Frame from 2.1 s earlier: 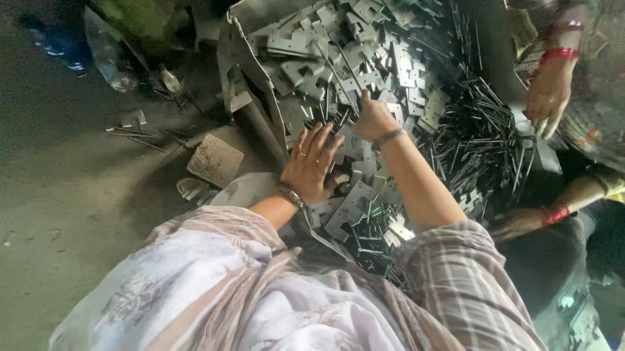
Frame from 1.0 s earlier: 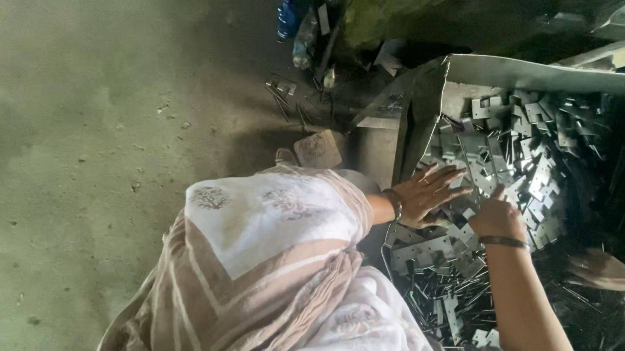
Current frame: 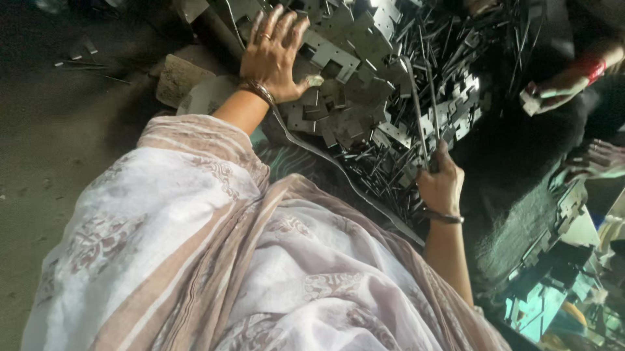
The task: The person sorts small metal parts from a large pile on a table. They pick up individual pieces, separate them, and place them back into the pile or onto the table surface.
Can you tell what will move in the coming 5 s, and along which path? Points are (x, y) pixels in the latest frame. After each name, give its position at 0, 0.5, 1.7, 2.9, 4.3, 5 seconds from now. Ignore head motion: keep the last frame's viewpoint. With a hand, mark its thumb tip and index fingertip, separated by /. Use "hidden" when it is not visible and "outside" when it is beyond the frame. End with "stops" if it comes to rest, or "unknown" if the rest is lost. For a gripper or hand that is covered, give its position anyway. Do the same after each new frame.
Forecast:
long metal tongs: (423, 109) outside outside (411, 128) hidden hidden
left hand: (317, 80)/(304, 19) (297, 55)/(303, 28) (293, 56)/(295, 27) (330, 127)/(342, 80) (333, 105)/(334, 69) (336, 85)/(350, 74)
right hand: (426, 166)/(442, 138) outside (308, 1)/outside (412, 173)/(431, 142) (441, 195)/(458, 185) (389, 172)/(408, 165)

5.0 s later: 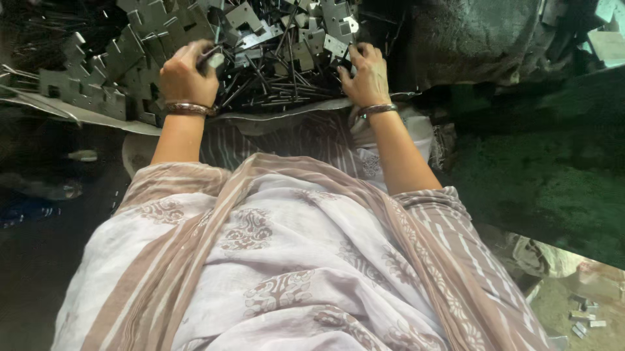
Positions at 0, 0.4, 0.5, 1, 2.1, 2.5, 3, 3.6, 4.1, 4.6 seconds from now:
notched metal hinge plate: (208, 57) (127, 53) (148, 66) (228, 43) (271, 48) outside hidden hidden hidden hidden
notched metal hinge plate: (342, 29) (342, 16) (342, 13) outside (299, 67) outside hidden hidden hidden hidden
notched metal hinge plate: hidden hidden hidden hidden hidden hidden hidden (217, 97) (185, 79) (201, 103)
notched metal hinge plate: hidden hidden hidden hidden hidden hidden hidden (333, 45) (345, 38) (272, 62)
left hand: (209, 59)/(204, 39) (68, 21)/(90, 27) (120, 23)/(136, 24) (229, 57)/(223, 39) (296, 62)/(278, 41) (198, 114)/(182, 80) (196, 117)/(186, 89) (220, 106)/(203, 92) (187, 97)/(181, 91) (193, 79)/(197, 65)
right hand: (340, 69)/(349, 44) (328, 73)/(329, 36) (329, 69)/(332, 36) outside (307, 79)/(297, 49) outside (391, 8)/outside (343, 30)/(340, 21) (357, 72)/(350, 51) (275, 56)/(264, 52)

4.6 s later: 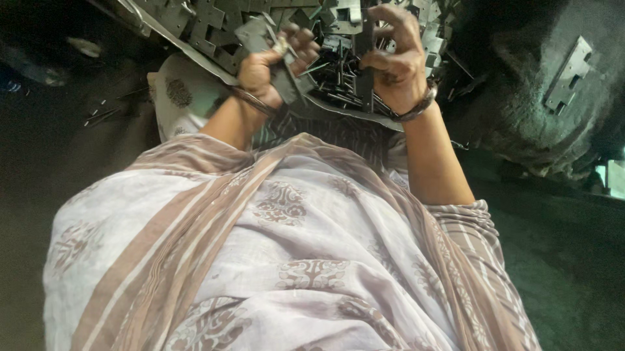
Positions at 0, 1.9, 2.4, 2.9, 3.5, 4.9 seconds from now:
notched metal hinge plate: hidden hidden hidden (212, 26) (296, 60) hidden
notched metal hinge plate: hidden (403, 63) (405, 89) (362, 75) (348, 54) hidden
left hand: (279, 34)/(290, 23) outside unknown
right hand: (371, 55)/(365, 47) (425, 47)/(421, 48) (400, 100)/(409, 80) (358, 94)/(368, 67) (343, 95)/(352, 61) (390, 53)/(387, 31)

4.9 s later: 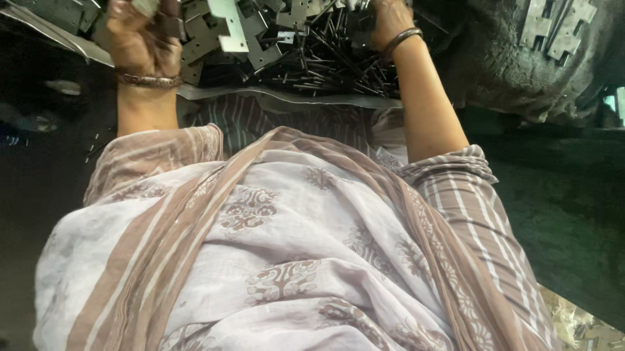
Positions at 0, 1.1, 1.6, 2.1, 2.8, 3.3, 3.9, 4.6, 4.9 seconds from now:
notched metal hinge plate: (156, 10) (295, 34) (463, 6) hidden hidden hidden hidden hidden hidden
notched metal hinge plate: hidden hidden (222, 19) (271, 13) (227, 67) (138, 12) (285, 51) (492, 17) hidden
notched metal hinge plate: hidden hidden hidden hidden (408, 7) (431, 23) (310, 80) hidden hidden
notched metal hinge plate: hidden hidden hidden hidden hidden hidden hidden (175, 39) (196, 12)
left hand: (160, 14)/outside (283, 22)/(298, 19) (236, 45)/outside (274, 18)/outside (241, 67)/(240, 65) outside (296, 26)/(311, 31) (180, 52)/(171, 24) (171, 2)/outside
right hand: (376, 23)/(368, 2) (311, 65)/(310, 25) (470, 0)/outside (386, 10)/outside (403, 8)/outside (435, 48)/(445, 27) (314, 95)/(307, 53) (483, 11)/outside unknown

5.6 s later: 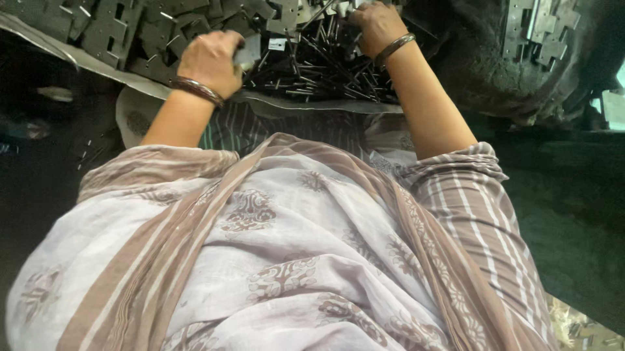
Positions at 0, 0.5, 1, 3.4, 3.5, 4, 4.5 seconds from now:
notched metal hinge plate: (249, 51) (240, 74) (177, 29) hidden hidden hidden hidden
notched metal hinge plate: hidden (392, 6) (387, 44) hidden hidden hidden hidden
notched metal hinge plate: hidden hidden hidden (254, 39) (258, 49) (265, 29) (285, 32)
notched metal hinge plate: hidden hidden hidden (401, 8) (401, 8) (409, 37) (294, 50)
left hand: (246, 63)/(238, 41) (248, 80)/(245, 69) (191, 37)/(188, 32) (236, 50)/(238, 36) (237, 53)/(243, 43) (257, 38)/(261, 30) (283, 19)/(300, 21)
right hand: (360, 34)/(347, 19) (405, 8)/outside (399, 50)/(408, 34) unknown

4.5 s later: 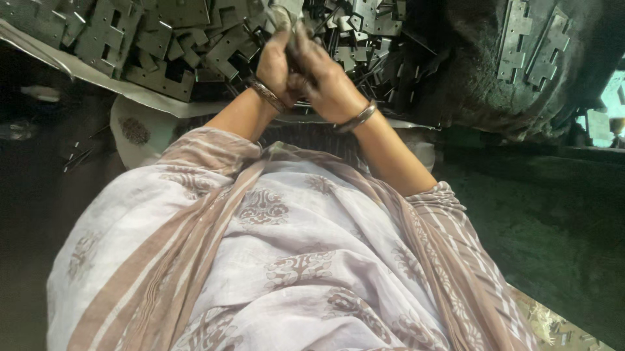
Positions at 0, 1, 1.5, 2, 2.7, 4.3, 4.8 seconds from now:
notched metal hinge plate: hidden (259, 11) (269, 5) (193, 35) hidden hidden hidden
left hand: (289, 26)/(305, 28) (233, 68)/(255, 28) (273, 34)/(298, 16) (196, 50)/(184, 12) outside (203, 64)/(204, 55) (183, 55)/(181, 29)

